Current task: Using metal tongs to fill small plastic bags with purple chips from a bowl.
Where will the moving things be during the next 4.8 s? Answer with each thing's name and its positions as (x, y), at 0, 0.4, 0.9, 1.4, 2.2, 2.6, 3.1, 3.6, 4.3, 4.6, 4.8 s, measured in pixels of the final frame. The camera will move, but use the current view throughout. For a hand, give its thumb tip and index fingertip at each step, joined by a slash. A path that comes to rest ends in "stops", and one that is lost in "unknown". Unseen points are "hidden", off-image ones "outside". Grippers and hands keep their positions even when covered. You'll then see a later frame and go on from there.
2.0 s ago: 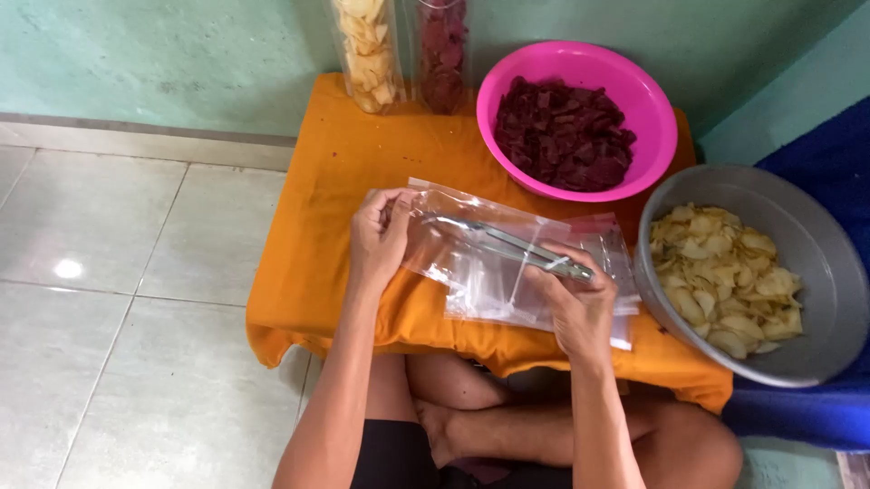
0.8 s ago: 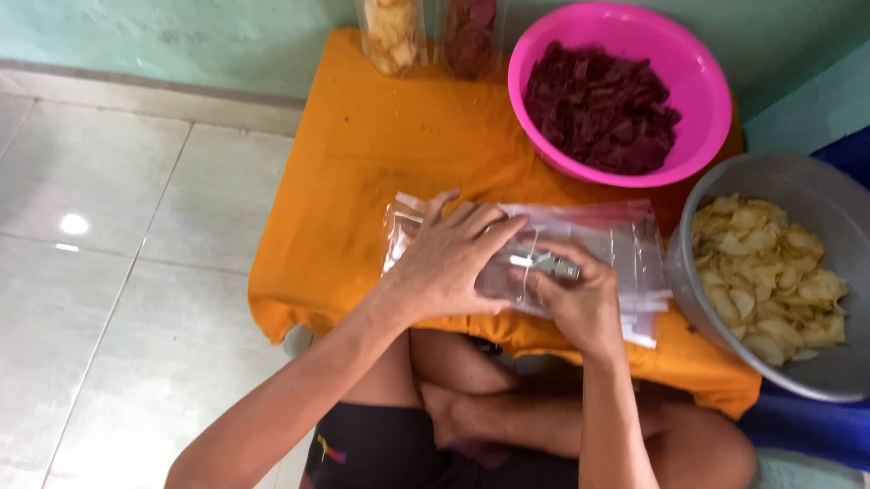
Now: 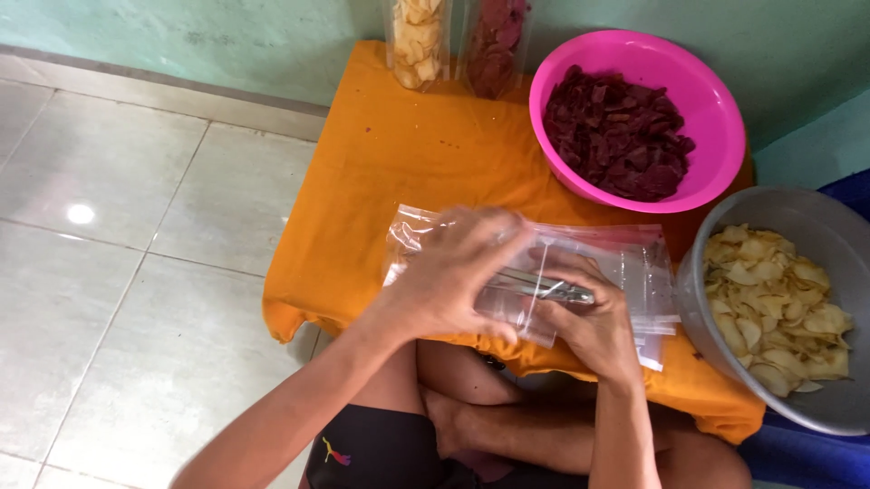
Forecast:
metal tongs: (514, 281) (506, 267) (524, 265) (525, 261) (527, 258) (511, 253) (505, 264) (512, 260) (506, 265) stops
clear plastic bag: (459, 272) (478, 278) (492, 268) (484, 258) (481, 254) (474, 254) (475, 264) (476, 266) (480, 269) stops
left hand: (524, 337)/(540, 225) (383, 198)/(423, 186) (410, 210)/(408, 194) (414, 213)/(412, 224) (404, 209)/(408, 211) (401, 210)/(406, 200) (401, 209)/(411, 202) (404, 210)/(411, 209) (412, 214)/(418, 213) stops
right hand: (524, 308)/(532, 276) (525, 301)/(538, 270) (537, 297)/(551, 268) (533, 295)/(551, 266) (534, 293)/(552, 266) (521, 289)/(537, 260) (522, 298)/(537, 267) (529, 300)/(545, 270) (522, 303)/(535, 269) stops

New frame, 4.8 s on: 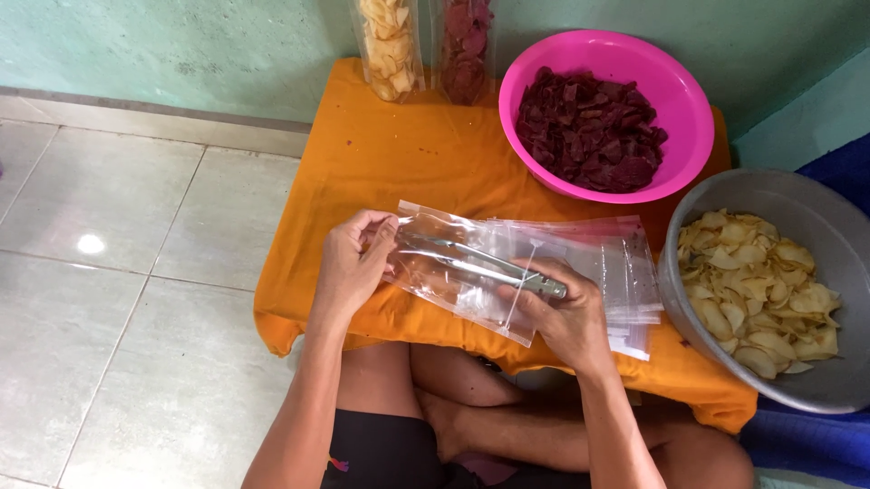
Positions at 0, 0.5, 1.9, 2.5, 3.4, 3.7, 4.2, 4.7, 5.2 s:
metal tongs: (481, 264) (504, 261) (571, 245) (580, 248) (579, 267) (612, 273) (673, 287) (597, 291) (555, 268)
clear plastic bag: (462, 270) (456, 268) (409, 238) (415, 188) (379, 197) (410, 199) (458, 206) (468, 219) (483, 255)
left hand: (393, 224)/(399, 222) (386, 211)/(368, 187) (468, 281)/(382, 199) (479, 210)/(481, 133) (458, 198)/(402, 120) (493, 235)/(455, 165) (507, 251)/(470, 157) (542, 293)/(531, 193) (409, 171)/(437, 161)
right hand: (502, 295)/(510, 264) (518, 288)/(535, 259) (610, 265)/(626, 266) (611, 266)/(627, 263) (587, 291)/(628, 286) (611, 310)/(670, 305) (682, 323)/(747, 304) (596, 322)/(639, 298) (565, 299)/(602, 276)

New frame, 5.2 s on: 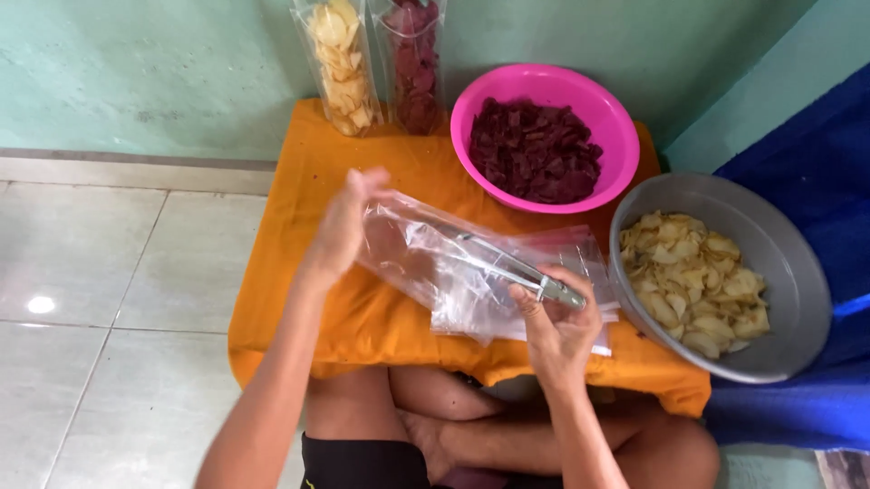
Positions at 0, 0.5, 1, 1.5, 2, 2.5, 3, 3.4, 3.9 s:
metal tongs: (503, 266) (473, 263) (467, 244) (445, 242) (444, 250) (457, 244) (448, 240) (460, 239) (444, 246)
clear plastic bag: (438, 258) (442, 252) (450, 243) (437, 241) (426, 238) (430, 240) (436, 235) (439, 232) (422, 242)
left hand: (365, 185)/(392, 177) (377, 194)/(393, 187) (377, 196)/(398, 205) (365, 196)/(384, 189) (341, 186)/(383, 173) (349, 194)/(372, 180) (370, 196)/(379, 182) (363, 192)/(368, 194) (360, 181)/(366, 192)
right hand: (514, 293)/(544, 270) (491, 287)/(505, 267) (485, 268)/(501, 249) (472, 271)/(480, 245) (470, 276)/(470, 251) (485, 270)/(492, 245) (469, 272)/(476, 245) (474, 267)/(483, 242) (464, 274)/(466, 247)

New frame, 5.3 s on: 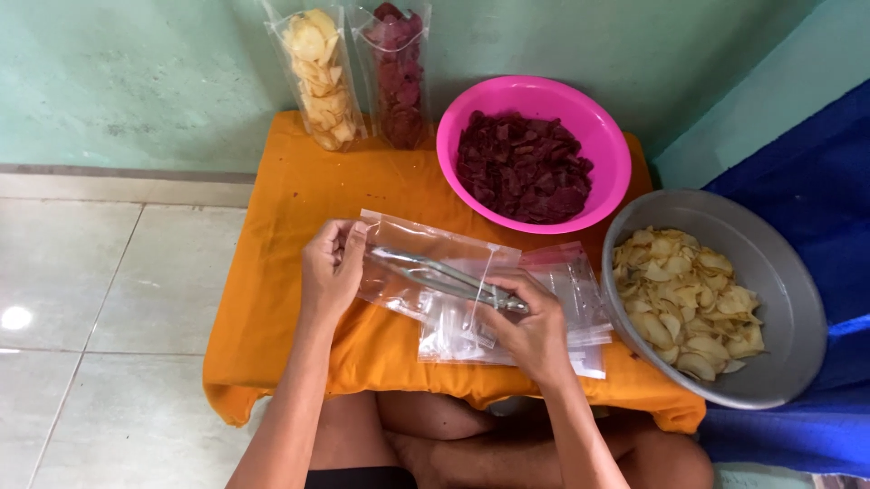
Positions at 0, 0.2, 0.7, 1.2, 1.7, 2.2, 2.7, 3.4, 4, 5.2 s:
metal tongs: (443, 278) (443, 279) (441, 285) (451, 277) (481, 302) (599, 280) (660, 175) (680, 132) (651, 122) (556, 125)
clear plastic bag: (432, 272) (429, 273) (425, 276) (432, 270) (405, 283) (354, 229) (421, 187) (399, 207) (396, 212) (389, 203)
left hand: (363, 227)/(370, 235) (361, 227)/(368, 236) (364, 228)/(369, 233) (363, 227)/(363, 223) (469, 360)/(501, 253) (421, 253)/(402, 159) (461, 233)/(445, 134) (462, 248)/(431, 133) (460, 256)/(439, 144) (456, 239)/(420, 131)
right hand: (468, 307)/(481, 283) (470, 311)/(479, 286) (459, 310)/(469, 284) (476, 303)/(482, 281) (483, 327)/(484, 298) (613, 300)/(632, 283) (673, 168)/(721, 148) (711, 106)/(728, 93) (664, 112)/(683, 80) (591, 95)/(610, 85)

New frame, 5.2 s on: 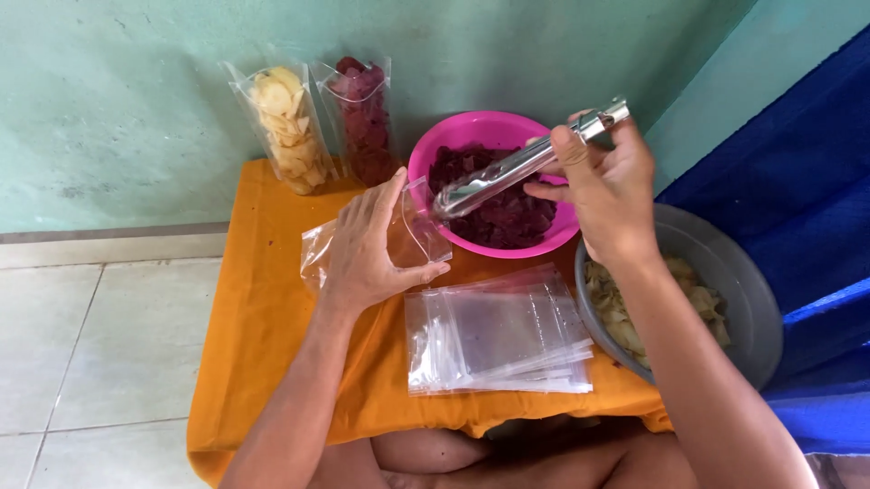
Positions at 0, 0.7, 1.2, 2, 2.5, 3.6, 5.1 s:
metal tongs: (530, 160) (606, 168) (534, 157) (585, 157) (562, 157) (620, 157) (576, 146)
right hand: (560, 135)/(574, 122) (629, 146)/(648, 138) (573, 112)/(596, 120) (603, 136)/(625, 129) (603, 121)/(624, 118) (620, 154)/(647, 135) (600, 122)/(618, 113)

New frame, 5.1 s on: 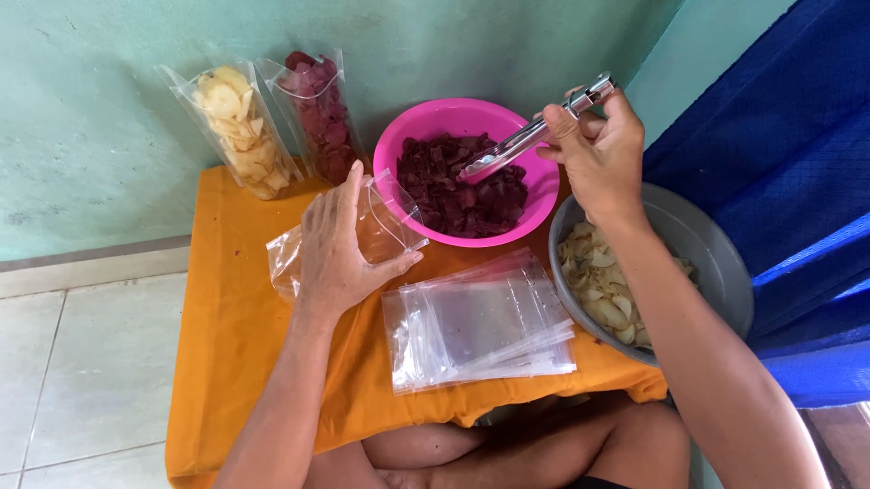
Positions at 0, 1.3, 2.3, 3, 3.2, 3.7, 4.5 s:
metal tongs: (534, 130) (556, 139) (565, 134) (551, 135) (504, 147) (491, 168) (538, 147)
right hand: (555, 104)/(573, 93) (573, 115)/(593, 114) (567, 133)/(587, 99) (589, 93)/(605, 100) (543, 105)/(561, 113) (483, 159)/(517, 139) (514, 169)/(530, 146)

